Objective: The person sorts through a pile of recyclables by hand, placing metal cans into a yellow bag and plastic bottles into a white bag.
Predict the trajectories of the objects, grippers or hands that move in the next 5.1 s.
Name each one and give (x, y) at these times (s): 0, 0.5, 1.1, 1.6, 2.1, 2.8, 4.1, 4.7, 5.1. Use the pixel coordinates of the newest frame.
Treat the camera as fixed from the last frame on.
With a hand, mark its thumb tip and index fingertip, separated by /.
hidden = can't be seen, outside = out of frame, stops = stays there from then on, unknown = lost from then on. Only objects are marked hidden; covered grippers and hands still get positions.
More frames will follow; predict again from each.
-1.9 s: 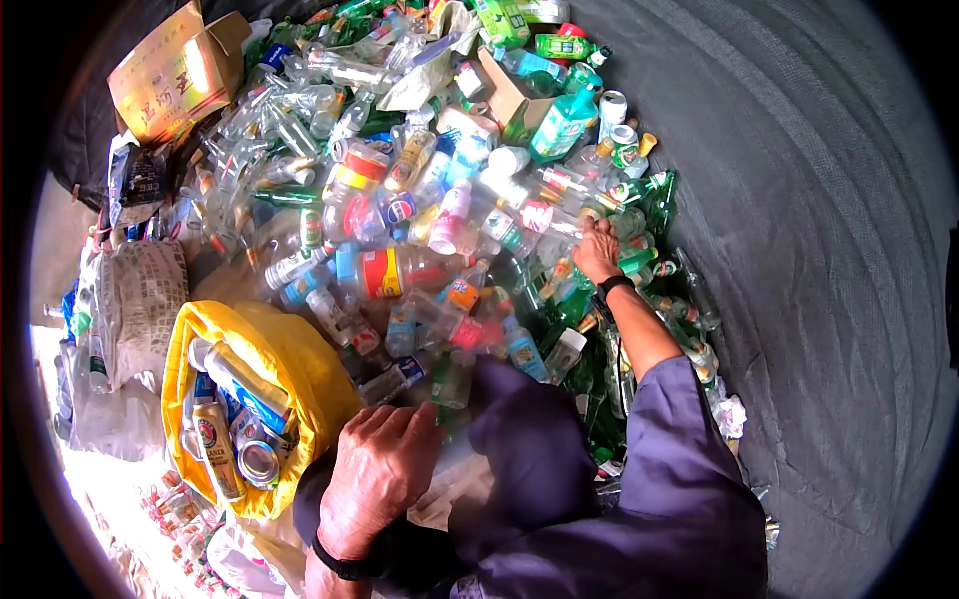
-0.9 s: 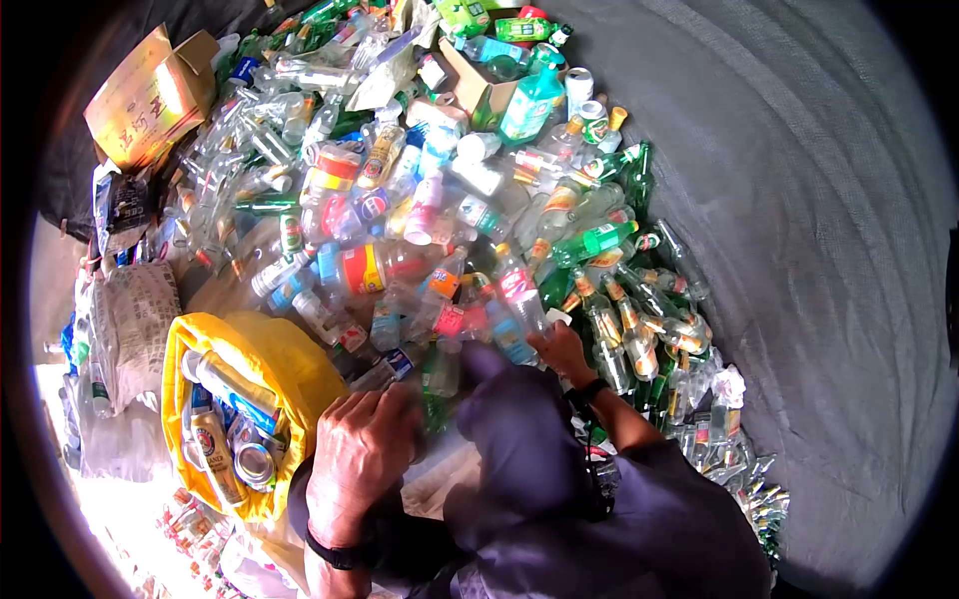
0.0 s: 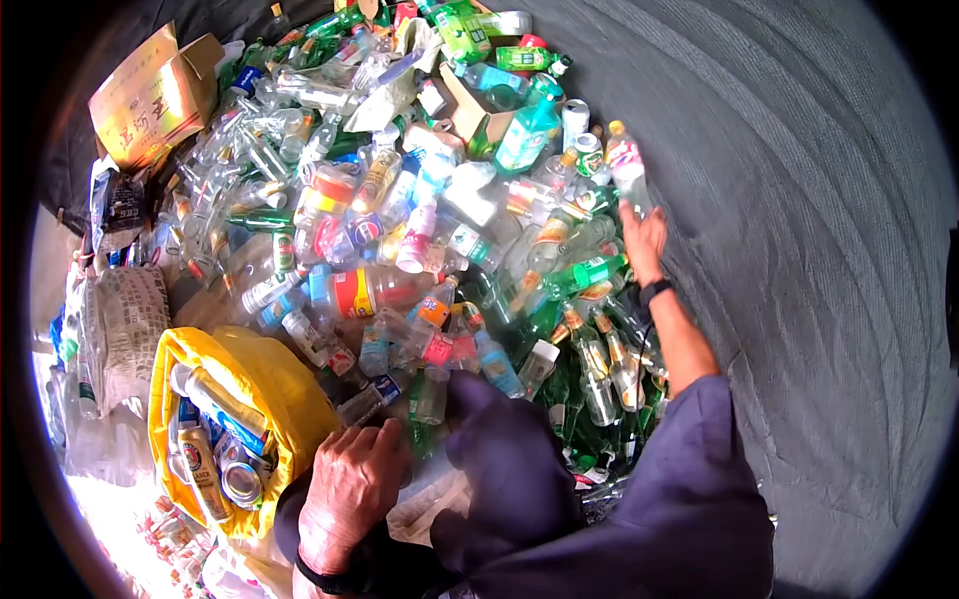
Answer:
clear bottle with pink label: (626, 165) (574, 236) (602, 122) (556, 194) (600, 140) (572, 276) (504, 347) stops
tall blue and silver can: (575, 121) (575, 121) (575, 121) (575, 121) (575, 121) (575, 121) (493, 291) (385, 406) (268, 493)
left hand: (405, 455)/(394, 427) (402, 459)/(390, 437) (409, 472)/(392, 433) (403, 480)/(386, 440) (390, 468)/(382, 426) (396, 473)/(379, 451) (385, 478)/(368, 439) (371, 472)/(336, 420) (274, 522)/(222, 480)
right hand: (620, 201)/(645, 207) (613, 252)/(616, 252) (607, 140)/(628, 139) (590, 217)/(593, 206) (607, 156)/(628, 151) (614, 287)/(611, 280) (508, 301)/(520, 290) (448, 409)/(423, 352) (301, 496)/(274, 421)

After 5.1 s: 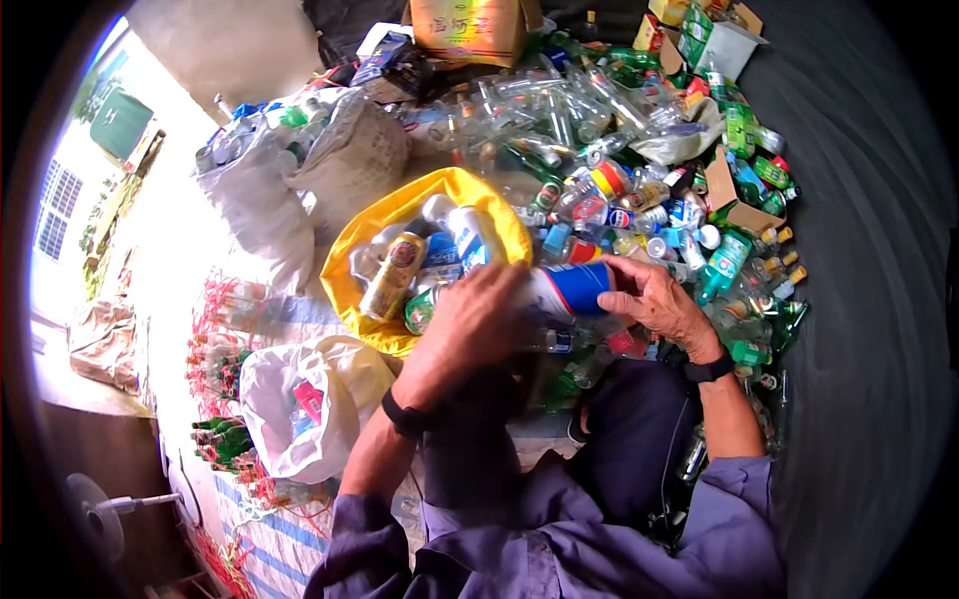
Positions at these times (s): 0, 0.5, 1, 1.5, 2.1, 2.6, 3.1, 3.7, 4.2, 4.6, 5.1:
tall blue and silver can: (560, 291) (434, 234) (445, 215) stops
dented green can: hidden hidden (631, 290) (631, 290) (631, 290) (626, 291) (633, 292) (564, 233) (460, 250) (416, 264) (431, 260)
left hand: (521, 320)/(519, 260) (441, 277)/(424, 238) (455, 273)/(448, 234) (512, 295)/(507, 261) (593, 342)/(601, 318) (593, 349)/(604, 311) (587, 346)/(597, 310) (567, 298)/(544, 222) (473, 291)/(436, 236) (429, 300)/(393, 261) (425, 288)/(423, 254)
right hand: (600, 301)/(596, 257) (554, 305)/(555, 284) (675, 284)/(669, 277) (680, 341)/(676, 349) (653, 324)/(650, 331) (641, 288)/(639, 269) (643, 296)/(645, 289) (580, 237)/(572, 233) (500, 273)/(498, 279) (515, 278)/(513, 284) (501, 314)/(508, 313)

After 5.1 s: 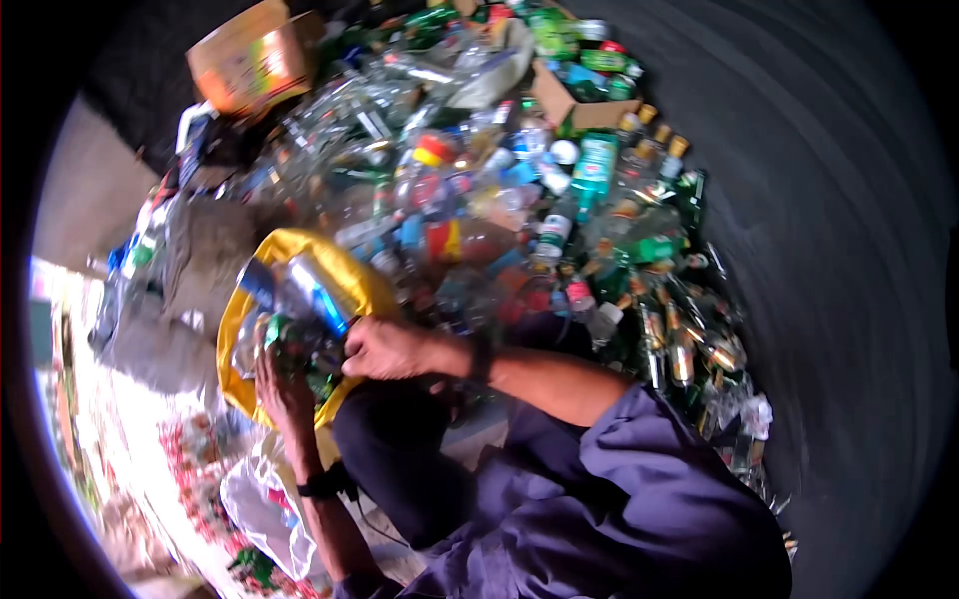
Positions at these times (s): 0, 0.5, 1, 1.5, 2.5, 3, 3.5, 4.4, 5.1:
clear bottle with pink label: (580, 298) (580, 298) (580, 298) (580, 298) (580, 298) (579, 299) (582, 301) (542, 267) (496, 190)
left hand: (291, 365)/(271, 338) (284, 348)/(261, 326) (370, 254)/(363, 222) (382, 241)/(377, 228) (418, 265)/(418, 251) (430, 274)/(429, 264) (441, 279)/(438, 267) (446, 286)/(440, 273) (452, 303)/(446, 283)
right hand: (349, 365)/(359, 357) (361, 354)/(375, 348) (383, 297)/(402, 299) (397, 276)/(414, 276) (583, 281)/(596, 271) (571, 332)/(597, 298) (580, 333)/(595, 306) (545, 287)/(561, 260) (501, 208)/(516, 184)

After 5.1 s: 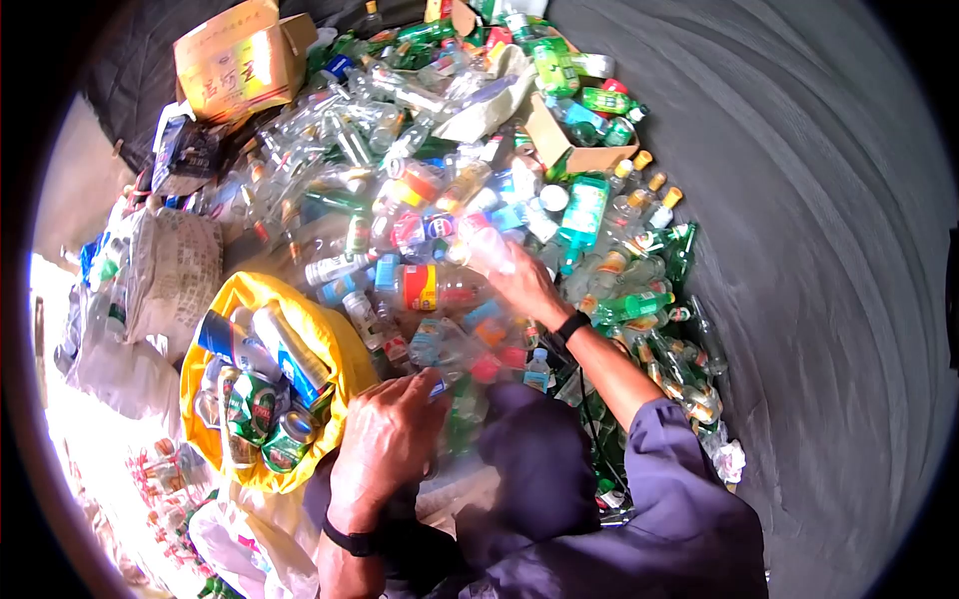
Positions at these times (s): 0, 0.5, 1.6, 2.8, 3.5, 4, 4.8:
clear bottle with pink label: (482, 244) (464, 266) (451, 267) hidden hidden hidden hidden
tall gold can: (465, 184) (465, 184) (465, 184) (466, 182) (435, 194) (396, 210) (183, 431)
left hand: (440, 402)/(433, 378) (433, 423)/(425, 391) (420, 431)/(421, 390) (398, 427)/(404, 380) (398, 434)/(403, 389) (420, 439)/(414, 403) (226, 455)/(217, 453)
right hand: (488, 268)/(505, 240) (479, 291)/(485, 262) (460, 261)/(470, 236) (444, 209)/(436, 196) (475, 214)/(465, 185) (400, 217)/(416, 178) (195, 425)/(190, 377)

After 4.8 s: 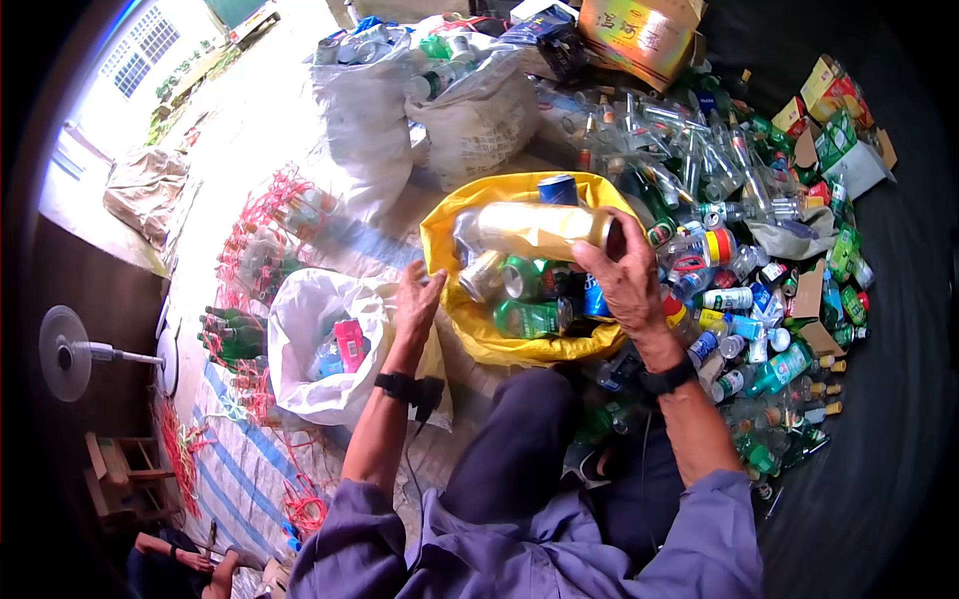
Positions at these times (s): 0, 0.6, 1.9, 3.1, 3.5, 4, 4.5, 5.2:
tall gold can: (542, 231) (456, 265) stops
left hand: (439, 269)/(422, 259) (424, 279)/(426, 265) (439, 299)/(443, 284) (636, 331)/(635, 303) (766, 471)/(786, 450) (739, 455)/(758, 432) (725, 440)/(744, 415) (717, 399)/(724, 368)
right hand: (578, 243)/(593, 210) (462, 288)/(454, 244) (622, 295)/(628, 295) (605, 313)/(610, 320) (611, 332)/(611, 320) (679, 332)/(682, 326) (666, 359)/(675, 345) (662, 282)/(669, 270)

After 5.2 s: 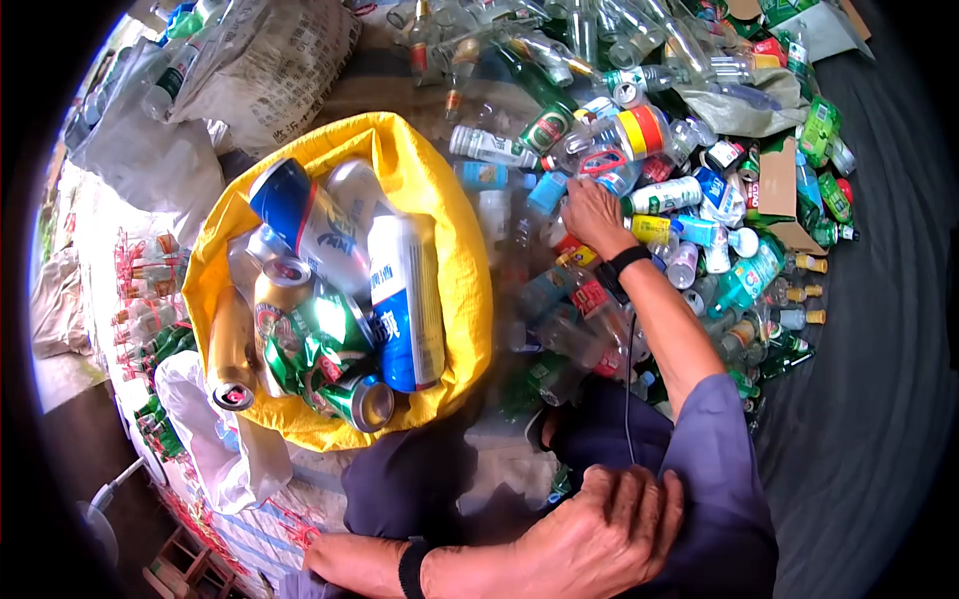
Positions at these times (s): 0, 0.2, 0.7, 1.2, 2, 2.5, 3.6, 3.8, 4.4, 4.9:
green can with red logo: (545, 129) (544, 128) (529, 151) (520, 191) (459, 118) (220, 263) (230, 272) stops
left hand: (639, 535)/(658, 478) (634, 511)/(654, 444) (635, 446)/(649, 389) (627, 479)/(641, 423) (660, 551)/(665, 515) outside/(685, 594) (642, 586)/(690, 541) (657, 566)/(701, 519) (677, 519)/(720, 467) (686, 504)/(722, 453)
right hand: (564, 205)/(572, 183) (550, 140)/(557, 106) (538, 140)/(532, 120) (530, 179)/(531, 166) (425, 182)/(455, 108) (232, 308)/(182, 230) (605, 158)/(618, 131) (639, 151)/(642, 153) (600, 161)/(598, 175) (585, 155)/(583, 163)

